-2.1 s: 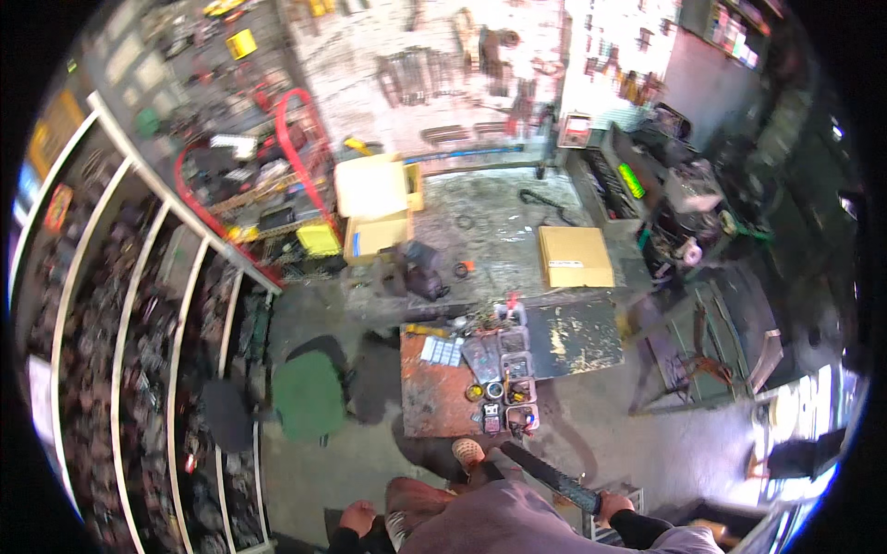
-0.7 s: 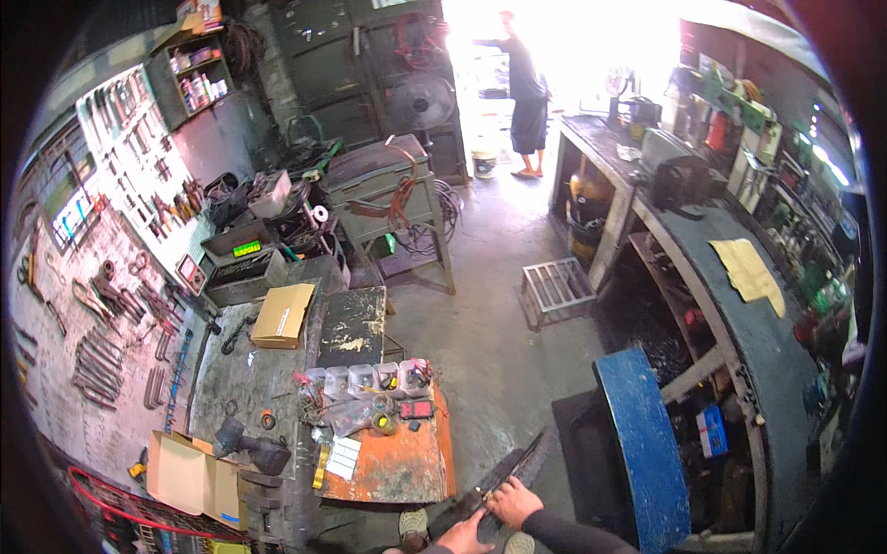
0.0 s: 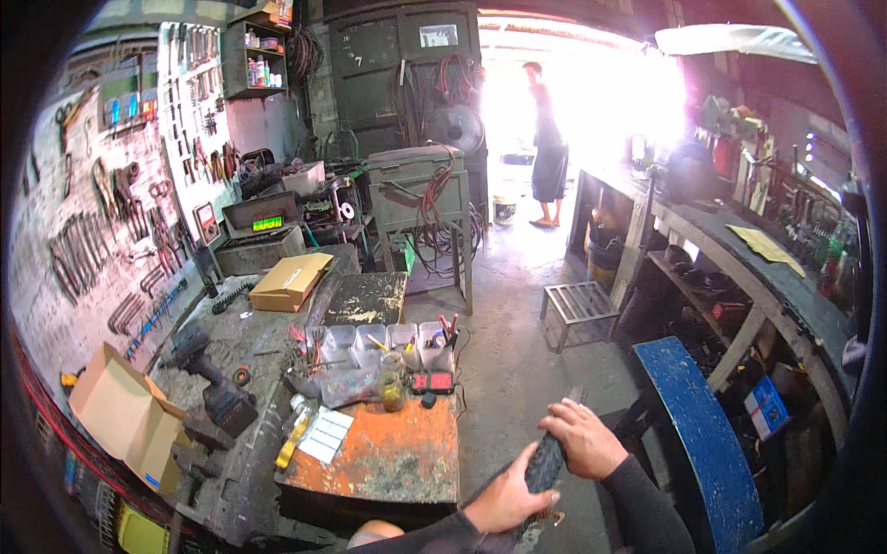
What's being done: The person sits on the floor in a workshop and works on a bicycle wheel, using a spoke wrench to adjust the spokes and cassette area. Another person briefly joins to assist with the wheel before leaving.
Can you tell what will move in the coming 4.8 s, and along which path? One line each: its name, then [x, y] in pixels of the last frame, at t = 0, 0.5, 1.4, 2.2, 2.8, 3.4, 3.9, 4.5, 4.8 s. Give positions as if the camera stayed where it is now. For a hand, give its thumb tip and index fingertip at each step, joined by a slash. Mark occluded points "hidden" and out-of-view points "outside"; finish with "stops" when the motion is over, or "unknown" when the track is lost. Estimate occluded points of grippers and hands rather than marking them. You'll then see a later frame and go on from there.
bicycle wheel with knobby tire: [541, 482] [507, 527] [491, 521] [535, 485] [519, 520] [502, 529] [535, 513] [520, 505] [534, 505]
gold quick-release skewer: hidden [547, 537] [531, 522] [554, 528] [553, 529] [547, 537] [546, 533] [544, 527] [552, 539]
left hand: [557, 494]/[531, 444] [524, 511]/[498, 458] [481, 541]/[462, 498] [492, 510]/[491, 514] [488, 512]/[486, 514] [467, 506]/[466, 512] [499, 517]/[498, 516] stops
right hand: [563, 448]/[547, 423] [586, 442]/[612, 369] [523, 528]/[521, 524] [548, 531]/[549, 523] [561, 522]/[550, 527] [544, 537]/[544, 535] [563, 524]/[554, 539] [569, 512]/[559, 513] [548, 542]/[546, 543]

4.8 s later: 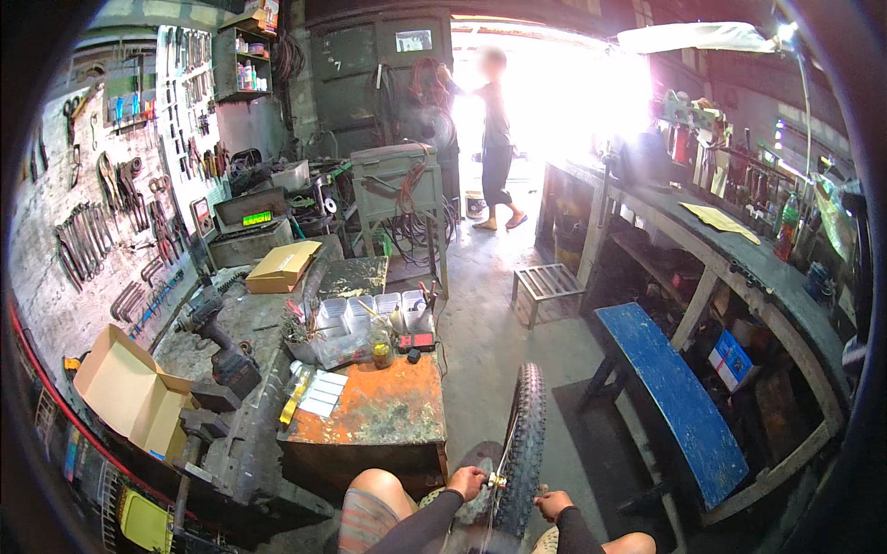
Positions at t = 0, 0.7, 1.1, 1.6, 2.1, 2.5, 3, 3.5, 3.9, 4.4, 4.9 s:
bicycle wheel with knobby tire: [517, 464] [529, 483] [498, 485] [487, 481] [492, 481] [492, 480] [487, 485] [503, 483] [513, 491] [524, 487] [511, 484]
gold quick-release skewer: [538, 496] [553, 496] [537, 491] [521, 488] [527, 486] [533, 485] [543, 487] [566, 494] [591, 469] [536, 449] [545, 483]
small gold skewer nut: hidden hidden hidden hidden hidden hidden hidden hidden hidden [487, 485] [465, 476]
left hand: [483, 474]/[484, 476] [483, 480]/[484, 480] [454, 467]/[463, 472] [446, 465]/[456, 470] [448, 467]/[458, 472] [451, 464]/[453, 471] [457, 476]/[459, 473] [462, 480]/[464, 478] [478, 484]/[481, 488] [483, 479]/[487, 481] [456, 475]/[463, 470]
right hand: [534, 500]/[533, 501] [544, 497]/[540, 491] [541, 485]/[533, 487] [524, 491]/[521, 488] [529, 486]/[530, 485] [539, 483]/[554, 476] [569, 485]/[583, 483] [588, 491]/[597, 489] [596, 440]/[592, 425] [534, 449]/[528, 433] [562, 439]/[566, 430]

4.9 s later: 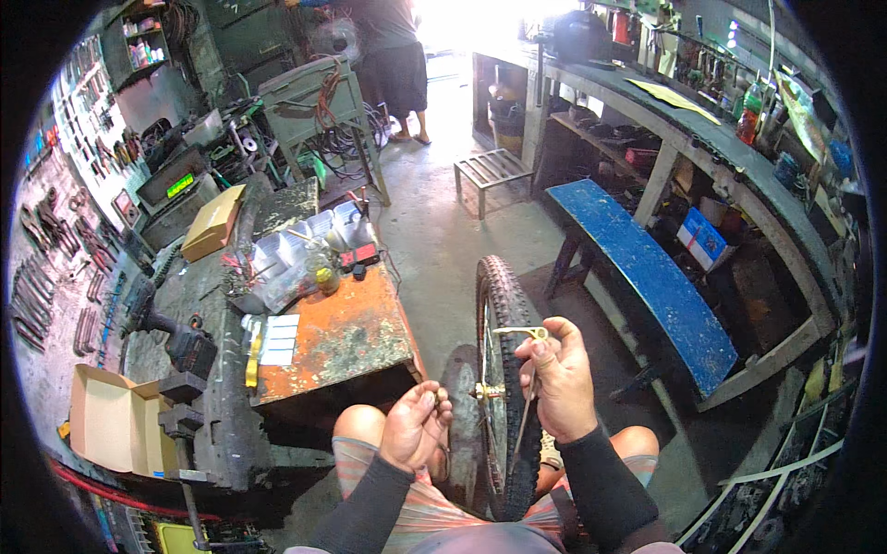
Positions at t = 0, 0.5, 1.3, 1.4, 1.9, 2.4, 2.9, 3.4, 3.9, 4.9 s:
bicycle wheel with knobby tire: [504, 391] [504, 391] [504, 391] [504, 391] [504, 391] [504, 391] [504, 391] [504, 391] [504, 391] [529, 387]
gold quick-release skewer: [529, 392] [494, 390] [482, 392] [481, 392] [475, 377] [482, 375] [479, 376] [491, 380] [497, 376] [362, 332]
small gold skewer nut: [441, 395] [440, 424] [428, 428] [429, 426] [419, 392] [412, 393] [412, 388] [433, 389] [440, 387] hidden
left hand: [431, 396]/[438, 388] [436, 435]/[433, 419] [432, 432]/[427, 415] [435, 430]/[430, 413] [422, 400]/[411, 381] [416, 392]/[403, 365] [417, 380]/[391, 340] [434, 369]/[414, 324] [441, 378]/[444, 385] [324, 361]/[322, 357]
right hand: [538, 338]/[540, 325] [531, 344]/[544, 331] [526, 348]/[542, 336] [523, 349]/[539, 335] [518, 349]/[531, 340] [526, 350]/[538, 344] [521, 354]/[533, 348] [531, 355]/[540, 350] [536, 353]/[544, 349] [502, 443]/[537, 389]

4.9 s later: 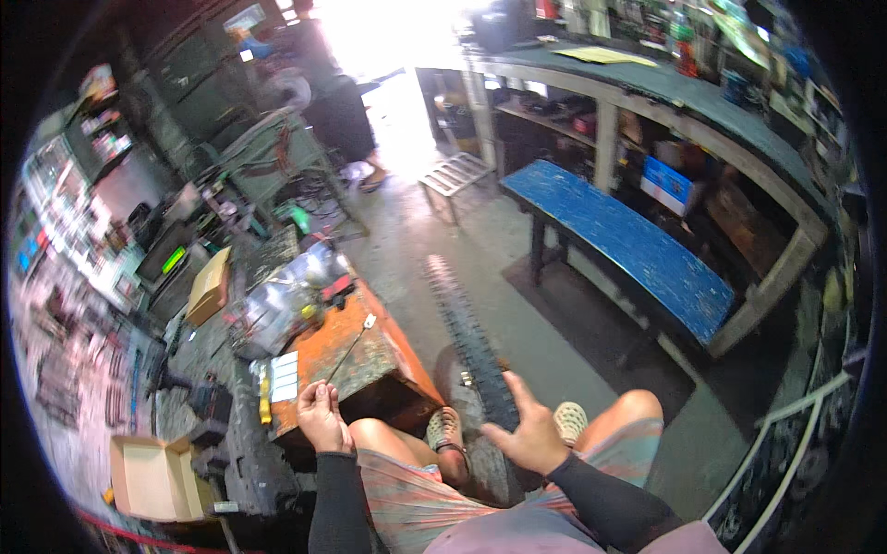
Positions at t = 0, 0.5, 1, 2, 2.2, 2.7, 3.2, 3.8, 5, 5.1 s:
bicycle wheel with knobby tire: [481, 371] [486, 372] [469, 376] [451, 356] [447, 361] [442, 361] [440, 357] [440, 359] [445, 350] [439, 349]
left hand: [319, 386]/[317, 384] [327, 376]/[315, 370] [337, 380]/[321, 367] [419, 328]/[374, 300] [409, 339]/[369, 313] [427, 349]/[378, 321] [421, 353]/[372, 325] [434, 363]/[380, 334] [447, 363]/[391, 330] [446, 359]/[390, 329]
right hand: [483, 429]/[507, 372] [503, 407]/[538, 355] [486, 416]/[516, 361] [502, 438]/[501, 406] [495, 427]/[486, 398] [464, 327]/[477, 345] [456, 341]/[459, 356] [462, 342]/[466, 355] [473, 348]/[471, 349] [472, 349]/[469, 347]

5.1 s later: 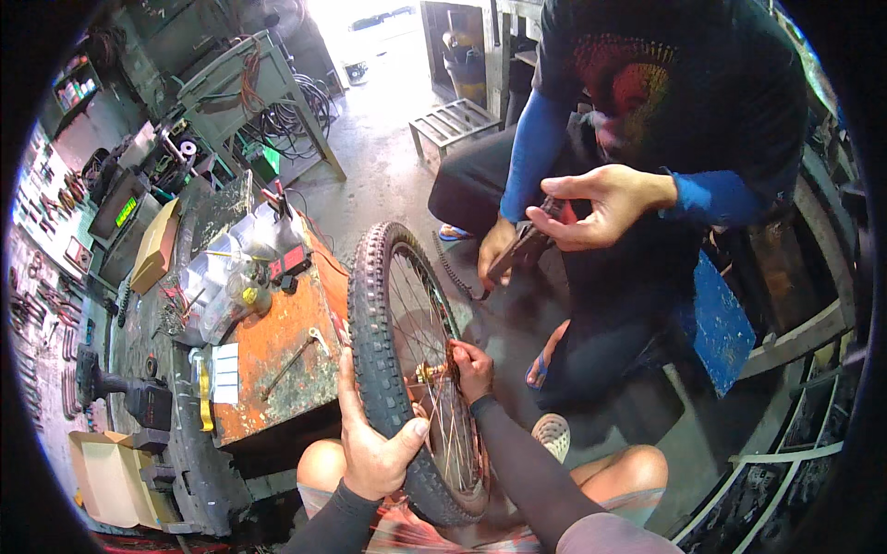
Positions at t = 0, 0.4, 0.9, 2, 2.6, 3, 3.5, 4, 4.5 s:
bicycle wheel with knobby tire: [419, 374] [427, 378] [420, 382] [421, 391] stops
left hand: [431, 421]/[351, 353] [450, 453]/[372, 381] [423, 464]/[347, 384] [413, 499]/[326, 408] [416, 497]/[342, 409] [422, 495]/[348, 409] [421, 497]/[350, 407] [429, 499]/[359, 409] [425, 489]/[362, 404]
right hand: [456, 349]/[452, 343] [461, 346]/[461, 360] [464, 348]/[458, 371] [449, 403]/[447, 359] [460, 411]/[459, 363] [466, 395]/[464, 368] [470, 399]/[469, 362] [462, 375]/[463, 373] [457, 371]/[468, 352]

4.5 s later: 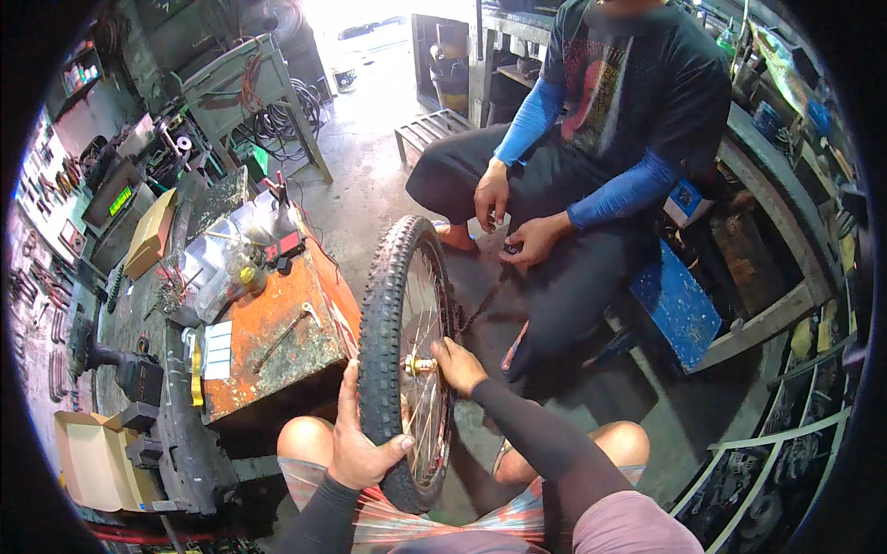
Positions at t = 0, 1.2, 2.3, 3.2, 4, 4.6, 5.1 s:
bicycle wheel with knobby tire: [407, 364] [462, 365] [407, 363] [405, 362] [405, 361] [407, 362] [398, 364]
left hand: [412, 440]/[355, 364] [506, 464]/[454, 397] [407, 435]/[341, 362] [401, 448]/[330, 368] [396, 447]/[327, 368] [402, 448]/[331, 368] [392, 446]/[324, 365]
right hand: [439, 351]/[449, 336] [484, 343]/[483, 331] [456, 359]/[460, 349] [447, 365]/[456, 338] [433, 361]/[437, 355] [433, 343]/[438, 360] [446, 349]/[449, 356]

